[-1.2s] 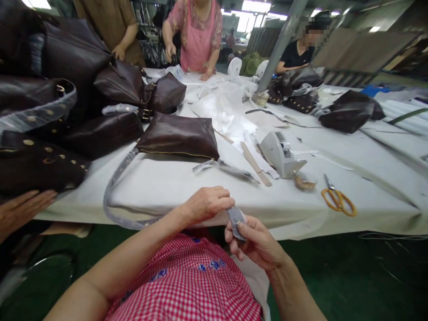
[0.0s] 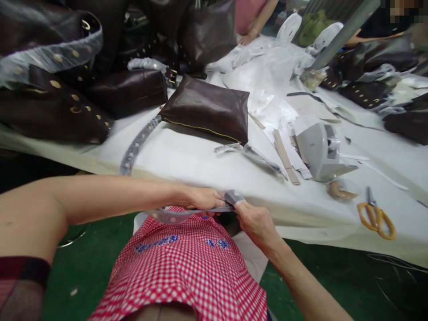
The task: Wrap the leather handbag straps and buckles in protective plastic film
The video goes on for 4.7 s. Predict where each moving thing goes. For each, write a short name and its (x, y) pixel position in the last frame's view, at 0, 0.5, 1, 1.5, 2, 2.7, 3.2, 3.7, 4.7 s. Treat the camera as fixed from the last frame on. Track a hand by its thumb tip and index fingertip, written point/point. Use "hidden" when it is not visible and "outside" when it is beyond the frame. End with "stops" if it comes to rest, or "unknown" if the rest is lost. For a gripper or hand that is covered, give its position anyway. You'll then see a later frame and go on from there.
dark brown leather handbag with film-wrapped studded strap: (207, 111) (209, 112) (205, 111) (201, 98) (198, 102) (195, 109) (200, 111) (198, 108) (199, 105)
left hand: (229, 208)/(218, 215) (226, 189)/(221, 195) (223, 220)/(219, 214) (230, 176)/(250, 163) (235, 180)/(237, 189) (220, 185)/(225, 185) (224, 174)/(226, 175) (218, 158)/(223, 154) (234, 164)/(231, 156)
right hand: (242, 210)/(231, 206) (219, 238)/(226, 251) (247, 232)/(223, 242) (256, 182)/(237, 182) (246, 189)/(235, 190) (230, 196)/(225, 191) (226, 176)/(228, 155) (228, 158)/(229, 149) (237, 159)/(235, 148)

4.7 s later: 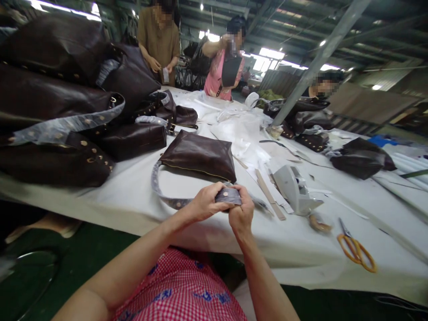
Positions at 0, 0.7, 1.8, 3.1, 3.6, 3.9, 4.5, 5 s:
dark brown leather handbag with film-wrapped studded strap: (199, 156) (200, 156) (203, 158) stops
left hand: (230, 205)/(226, 197) (230, 209)/(231, 201) (228, 199)/(223, 192) (233, 210)/(235, 203) (238, 207)/(236, 201) (244, 211)/(243, 200) (246, 215)/(256, 188) (242, 230)/(243, 218)
right hand: (232, 199)/(229, 190) (233, 194)/(225, 187) (234, 201)/(232, 190) (236, 204)/(237, 200) (238, 204)/(236, 189) (238, 204)/(234, 197) (236, 205)/(236, 202) (241, 215)/(242, 211)

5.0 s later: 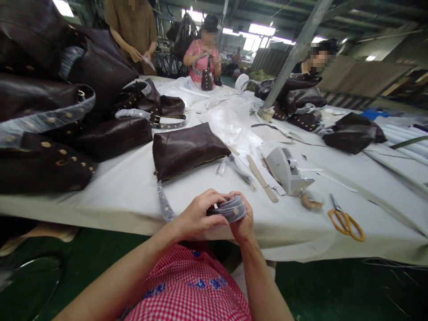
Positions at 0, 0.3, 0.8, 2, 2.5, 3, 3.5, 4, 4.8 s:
dark brown leather handbag with film-wrapped studded strap: (187, 151) (186, 151) (185, 152) (189, 153) (188, 152) (191, 149) (194, 146) (191, 151) (197, 158)
left hand: (229, 219)/(230, 208) (225, 213)/(228, 210) (226, 202)/(225, 203) (223, 201)/(227, 200) (220, 194)/(216, 200) (215, 187)/(213, 193) (211, 185)/(209, 195) (206, 208)/(197, 215) (215, 189)/(206, 195)
right hand: (229, 204)/(230, 200) (224, 200)/(223, 196) (228, 196)/(227, 184) (233, 183)/(218, 182) (227, 191)/(219, 183) (217, 188)/(209, 179) (246, 161)/(246, 164) (226, 171)/(233, 171) (218, 183)/(224, 188)

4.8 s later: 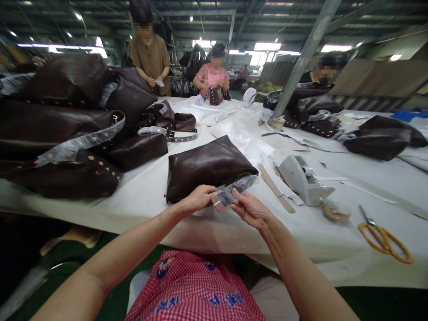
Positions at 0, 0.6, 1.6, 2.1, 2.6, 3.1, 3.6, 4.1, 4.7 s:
dark brown leather handbag with film-wrapped studded strap: (209, 167) (211, 171) (213, 165) (213, 150) (211, 151) (213, 153) (215, 150) (214, 150) (210, 150)
brown and white cardboard strip: (276, 189) (276, 189) (276, 189) (268, 176) (265, 175) (264, 188) (259, 184) (259, 184) (269, 194)
brown and white cardboard strip: hidden hidden hidden hidden hidden (268, 179) (283, 197) (258, 175) (269, 189)
left hand: (226, 195)/(218, 201) (224, 200)/(218, 203) (230, 187)/(222, 196) (226, 168)/(220, 179) (225, 167)/(220, 177) (224, 172)/(220, 181) (222, 170)/(217, 180) (222, 171)/(218, 181) (223, 168)/(219, 176)
right hand: (229, 189)/(235, 195) (224, 199)/(230, 205) (250, 198)/(251, 207) (276, 181)/(274, 183) (271, 183)/(272, 185) (274, 192)/(268, 191) (257, 184)/(256, 185) (259, 182)/(258, 186) (270, 192)/(263, 191)

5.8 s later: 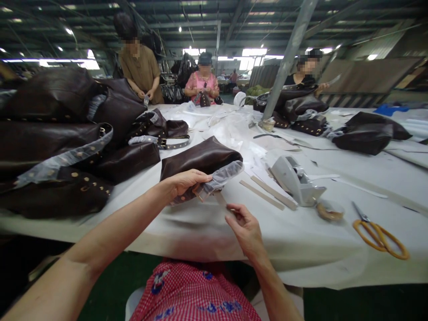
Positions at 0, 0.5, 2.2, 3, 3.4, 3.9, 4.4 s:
dark brown leather handbag with film-wrapped studded strap: (202, 160) (203, 173) (204, 180) (205, 180) (206, 179) (207, 181) (214, 165)
brown and white cardboard strip: (227, 208) (235, 219) (229, 225) (227, 225) (228, 223) (232, 222) (240, 220)
left hand: (217, 179)/(213, 185) (225, 194)/(220, 202) (205, 213)/(213, 217) (213, 215)/(216, 220) (210, 212)/(217, 216) (222, 208)/(216, 216) (223, 178)/(219, 183)
right hand: (226, 215)/(228, 207) (227, 197)/(227, 203) (222, 207)/(223, 213) (216, 212)/(221, 216) (216, 210)/(221, 214) (219, 208)/(222, 212) (241, 225)/(236, 228)

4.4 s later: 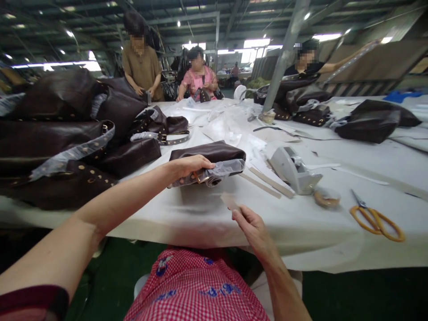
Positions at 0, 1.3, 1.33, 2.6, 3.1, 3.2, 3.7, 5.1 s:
dark brown leather handbag with film-wrapped studded strap: (209, 156) (208, 158) (208, 158) (205, 160) (201, 161) (200, 161) (199, 162) (199, 164)
brown and white cardboard strip: (233, 206) (224, 211) (224, 211) (215, 196) (215, 198) (217, 197) (212, 196) (213, 187)
left hand: (218, 168)/(214, 173) (223, 175)/(215, 182) (223, 175)/(215, 182) (220, 179)/(216, 185) (218, 181)/(212, 186) (218, 182)/(212, 186) (216, 184)/(214, 177) (213, 187)/(213, 187)
right hand: (234, 209)/(231, 214) (219, 197)/(218, 204) (219, 197)/(218, 204) (217, 187)/(219, 189) (217, 171)/(217, 172) (217, 172)/(216, 172) (219, 171)/(221, 172) (215, 192)/(215, 195)

